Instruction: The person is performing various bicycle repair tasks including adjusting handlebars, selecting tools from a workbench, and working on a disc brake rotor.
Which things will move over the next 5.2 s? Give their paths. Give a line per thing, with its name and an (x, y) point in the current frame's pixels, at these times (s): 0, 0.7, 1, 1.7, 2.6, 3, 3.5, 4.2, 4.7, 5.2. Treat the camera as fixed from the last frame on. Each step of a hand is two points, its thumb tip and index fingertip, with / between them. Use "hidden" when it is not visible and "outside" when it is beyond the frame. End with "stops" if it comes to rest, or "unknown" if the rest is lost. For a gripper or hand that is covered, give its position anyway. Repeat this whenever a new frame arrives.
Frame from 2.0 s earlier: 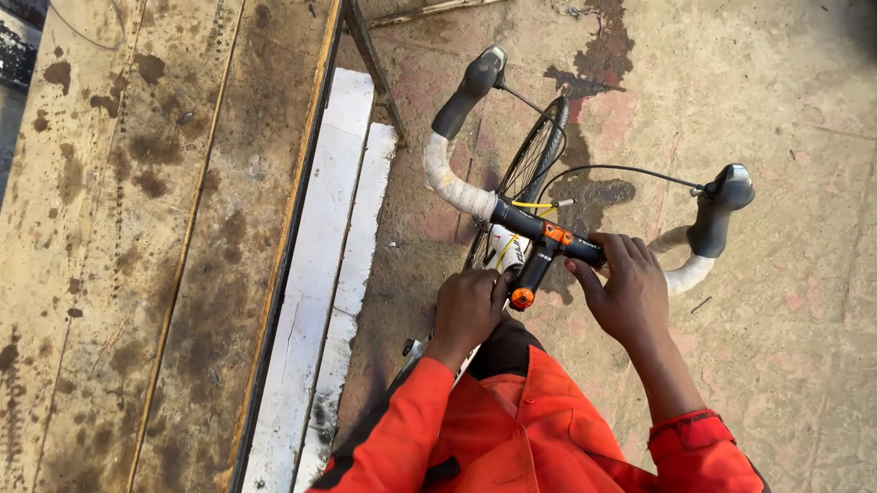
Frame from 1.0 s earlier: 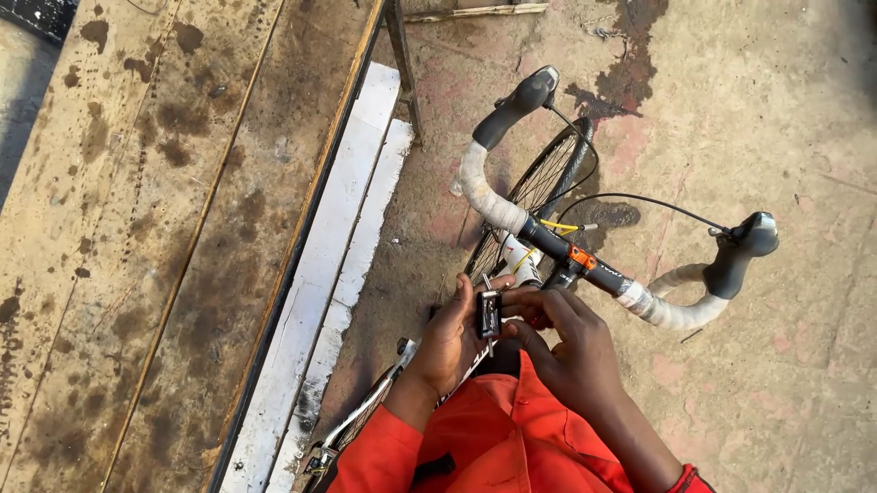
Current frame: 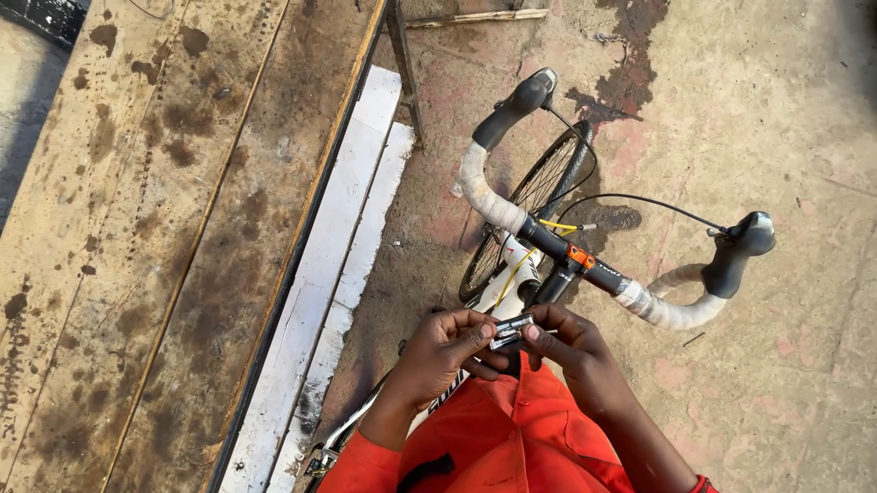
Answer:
folding hex key multi-tool: (510, 330) (502, 336) (504, 337) (494, 358) (512, 367) (514, 360) (532, 373) (537, 381) (546, 334) (545, 330)
left hand: (493, 328)/(501, 329) (484, 324)/(498, 336) (486, 333)/(497, 322) (489, 344)/(507, 339) (499, 354)/(512, 346) (514, 353)/(512, 347) (527, 366)/(530, 365) (529, 353)/(540, 351) (523, 343)/(526, 306) (510, 250)/(537, 219)
right hand: (527, 329)/(523, 334) (528, 331)/(501, 324) (523, 338)/(497, 332) (501, 354)/(503, 356) (513, 381)/(505, 361) (513, 372)/(502, 368) (526, 383)/(511, 384) (547, 352)/(512, 332) (536, 341)/(543, 323) (541, 339)/(548, 325)

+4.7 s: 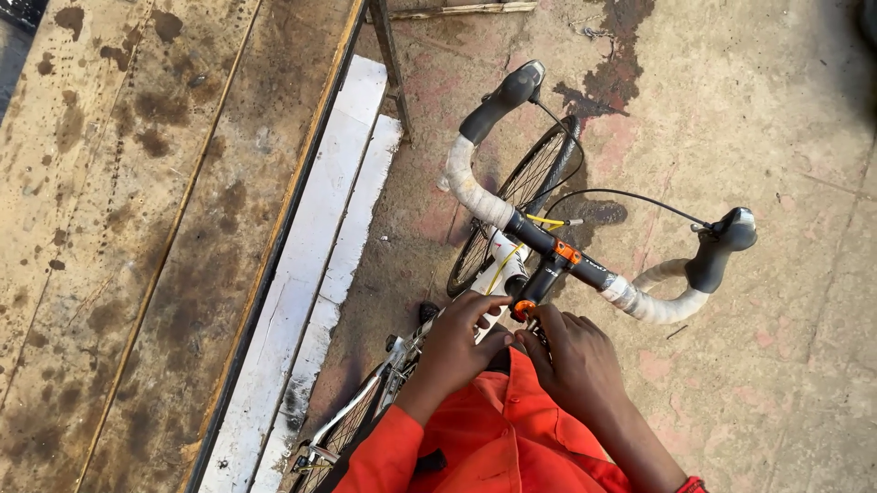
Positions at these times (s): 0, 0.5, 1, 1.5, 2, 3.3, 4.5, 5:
white road bicycle: (513, 264) (511, 266) (511, 264) (513, 269) (510, 266) (533, 254) (546, 250) (560, 252)
folding hex key multi-tool: (532, 326) (531, 322) (530, 319) (530, 315) (520, 319) (719, 334) (744, 285) (801, 296)
left hand: (509, 335)/(512, 299) (496, 242)/(523, 211) (528, 245)/(531, 211) (532, 245)/(533, 211) (529, 244)/(529, 210) (554, 281)/(535, 279) (558, 278)/(544, 280) (614, 294)/(568, 278)
right hand: (521, 333)/(529, 315) (527, 331)/(534, 318) (518, 325)/(538, 316) (514, 323)/(537, 316) (511, 308)/(507, 332) (686, 305)/(705, 316) (700, 273)/(714, 293) (774, 307)/(810, 289)

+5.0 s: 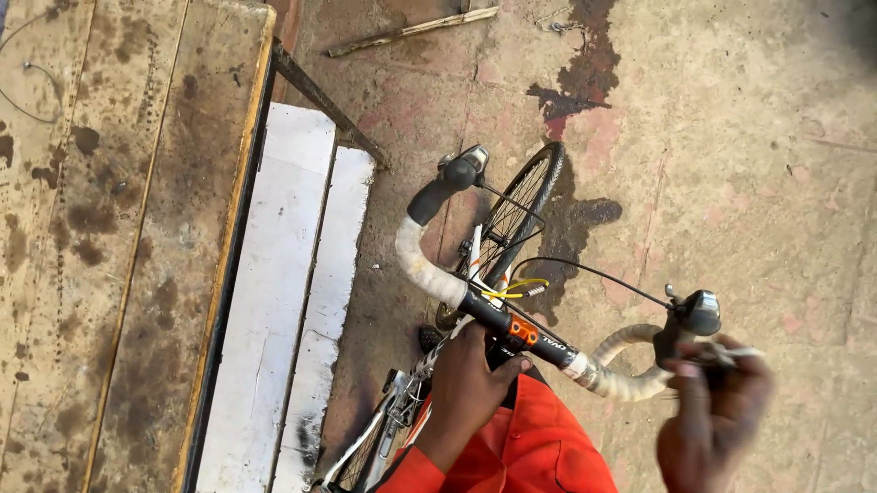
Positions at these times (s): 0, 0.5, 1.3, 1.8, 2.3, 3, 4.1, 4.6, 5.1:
white road bicycle: (480, 315) (485, 318) (477, 331) (475, 325) (471, 329) (420, 367) (413, 414) outside (408, 491)
folding hex key multi-tool: (715, 356) (484, 366) hidden hidden hidden hidden hidden hidden hidden
left hand: (532, 358)/(492, 339) (477, 313)/(485, 322) (459, 199)/(454, 172) (463, 192)/(451, 172) (471, 188)/(465, 160) (324, 452)/(316, 432) outside outside outside
right hand: (689, 368)/(724, 348) (586, 388)/(615, 361) (647, 305)/(652, 307) (649, 303)/(654, 312) (644, 313)/(649, 326) (622, 278)/(635, 283) (562, 353)/(584, 331) unknown

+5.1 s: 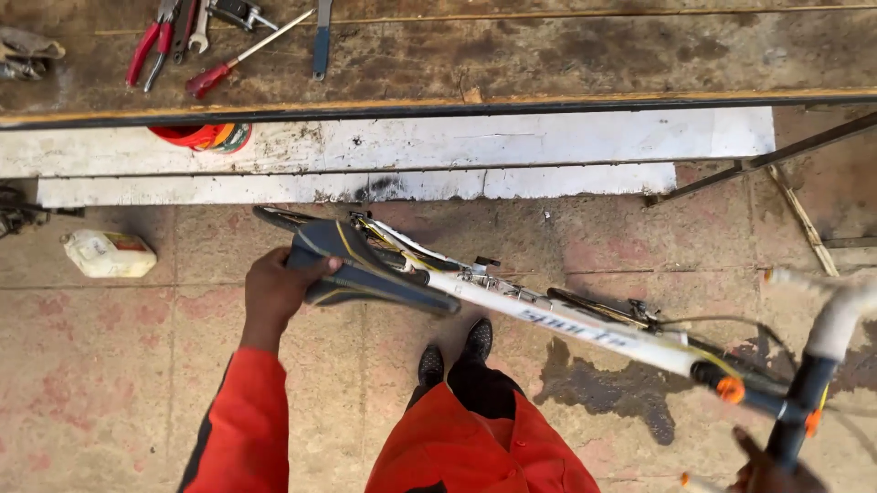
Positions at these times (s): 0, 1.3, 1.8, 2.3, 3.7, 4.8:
white road bicycle: (548, 312) (551, 250) (561, 247) (560, 240) (559, 223) hidden
left hand: (339, 253)/(315, 255) (340, 167)/(316, 190) (364, 164)/(344, 184) (363, 155)/(350, 175) (354, 127)/(353, 144) (325, 343)/(321, 334)
right hand: (732, 420)/(737, 461) (775, 302)/(790, 324) (802, 322)/(796, 310) (799, 301)/(795, 306) (792, 291)/(830, 317) unknown

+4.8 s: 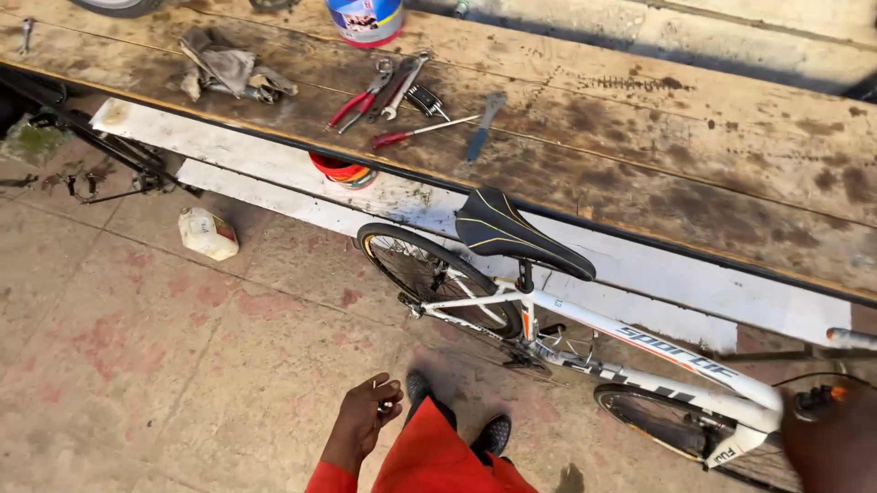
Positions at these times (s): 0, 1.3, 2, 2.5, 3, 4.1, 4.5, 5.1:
folding hex key multi-tool: (385, 405) (313, 187) (279, 117) (303, 112) (310, 106) hidden hidden hidden
red-handled screwdriver: (419, 131) (419, 131) (419, 131) (419, 131) (425, 129) (350, 80) (356, 82) (333, 71)
silver and dark wrenches: (400, 86) (400, 86) (400, 86) (400, 86) (400, 86) (398, 82) (384, 90) (351, 75)
left hand: (395, 383)/(388, 375) (299, 177)/(315, 176) (299, 107)/(303, 112) (310, 88)/(317, 100) (319, 84)/(333, 94) (346, 96)/(349, 102) (358, 93)/(354, 104) (352, 79)/(350, 79)

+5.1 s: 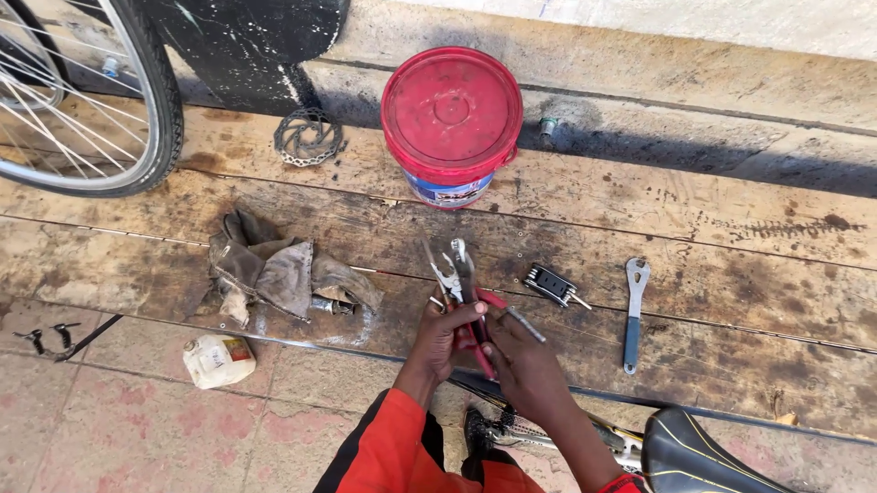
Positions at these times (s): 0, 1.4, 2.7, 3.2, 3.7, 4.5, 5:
white road bicycle: (658, 456) (658, 456) (658, 456) (728, 487) outside (737, 492) (724, 473)
red-handled screwdriver: (438, 277) (417, 345) (492, 446) (547, 468) (600, 489) outside outside
red-handled pliers: (473, 312) (486, 384) outside outside outside outside outside
silver and dark wrenches: (466, 281) (459, 357) (537, 471) (593, 469) outside outside outside
blue-handled flat wrench: (633, 315) hidden (515, 465) (562, 468) outside outside outside
left hand: (484, 308)/(474, 297) (495, 368)/(484, 360) (552, 492)/(557, 483) (606, 480)/(597, 458) outside outside outside
right hand: (486, 347)/(477, 316) (545, 299)/(565, 283) outside/(622, 483) unknown

